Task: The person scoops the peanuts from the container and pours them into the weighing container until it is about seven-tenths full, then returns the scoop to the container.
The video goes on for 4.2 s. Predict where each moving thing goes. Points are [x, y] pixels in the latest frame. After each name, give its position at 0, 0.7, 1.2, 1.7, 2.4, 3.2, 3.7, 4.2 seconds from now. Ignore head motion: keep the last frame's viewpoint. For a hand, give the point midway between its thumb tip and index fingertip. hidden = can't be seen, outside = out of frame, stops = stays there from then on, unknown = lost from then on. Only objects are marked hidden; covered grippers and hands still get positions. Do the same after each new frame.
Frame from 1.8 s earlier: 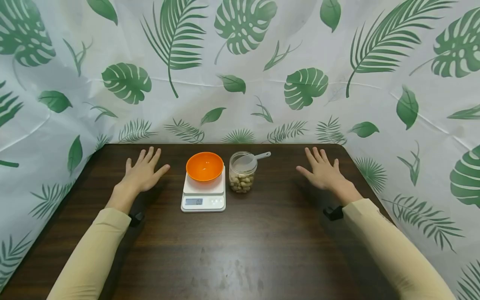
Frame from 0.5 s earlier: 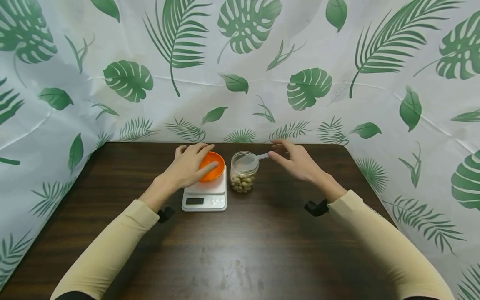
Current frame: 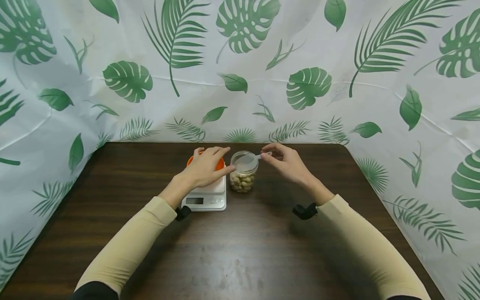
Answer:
translucent plastic scoop: [249, 163] [249, 161] [249, 161] [247, 161] [255, 153] [257, 152] [259, 151] [253, 156]
left hand: [241, 157] [249, 160] [252, 164] stops
right hand: [271, 153] [264, 158] [262, 157] [261, 156] [269, 148] [269, 145] [269, 144] [258, 149]

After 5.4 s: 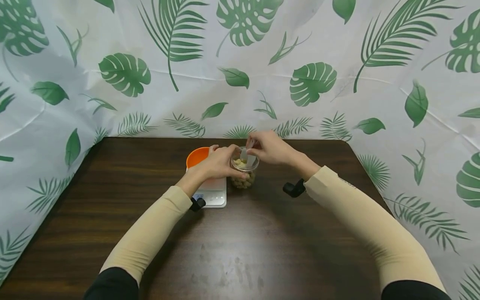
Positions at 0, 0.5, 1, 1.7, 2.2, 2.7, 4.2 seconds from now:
scoopful of peanuts: hidden [237, 162] [238, 159] [241, 157] [243, 154] [244, 153] [247, 152]
right hand: [254, 152] [252, 154] [254, 153] [262, 147] [266, 147] [270, 145] [272, 148]

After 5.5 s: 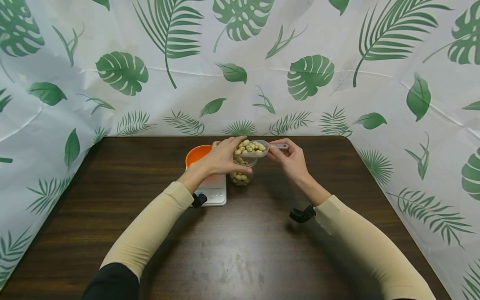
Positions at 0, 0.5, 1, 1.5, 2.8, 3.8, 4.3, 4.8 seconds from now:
translucent plastic scoop: [257, 148] [257, 148] [258, 147] [253, 144] [230, 146] [228, 147] [230, 145] [240, 141]
scoopful of peanuts: [250, 148] [250, 147] [251, 146] [246, 144] [222, 147] [205, 163] stops
left hand: [257, 153] [252, 151] [239, 147] [223, 150] [210, 161] stops
right hand: [278, 145] [281, 145] [282, 144] [278, 141] [251, 141] [246, 141] [250, 138] [259, 135]

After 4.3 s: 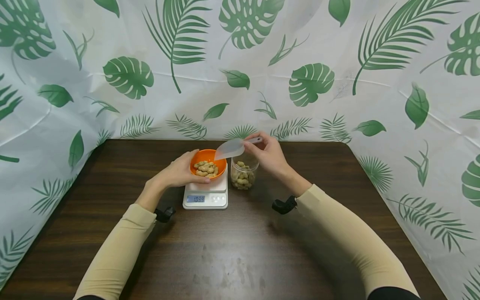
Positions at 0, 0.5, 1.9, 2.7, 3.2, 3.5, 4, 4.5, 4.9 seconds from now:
translucent plastic scoop: [233, 148] [243, 145] [252, 155] [245, 159] [244, 157] [247, 152] [250, 151] stops
left hand: [213, 164] [213, 164] [238, 163] [248, 163] stops
right hand: [253, 142] [262, 139] [265, 148] [254, 156] [256, 151] [263, 147] [268, 146] [270, 146] [274, 146]

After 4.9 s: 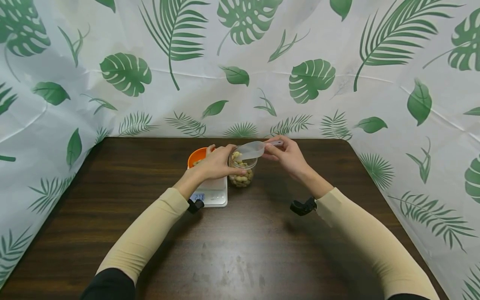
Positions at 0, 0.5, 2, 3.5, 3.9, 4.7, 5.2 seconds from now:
translucent plastic scoop: [253, 149] [255, 149] [241, 143] [237, 142] [244, 140] [254, 141] [254, 146]
left hand: [250, 159] [250, 159] [225, 158] [213, 161] [213, 161] [216, 158] [231, 157]
right hand: [273, 144] [276, 145] [263, 138] [257, 135] [265, 134] [274, 134] [270, 140]

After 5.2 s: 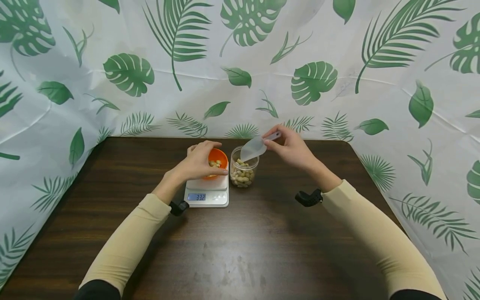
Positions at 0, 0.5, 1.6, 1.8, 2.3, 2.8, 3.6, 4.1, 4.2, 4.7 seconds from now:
translucent plastic scoop: [256, 147] [253, 150] [242, 157] [243, 156] [244, 154] [249, 151] [252, 150] [254, 149] stops
left hand: [233, 158] [245, 159] stops
right hand: [272, 141] [266, 144] [251, 155] [252, 154] [258, 148] [265, 145] [271, 145] [276, 145] stops

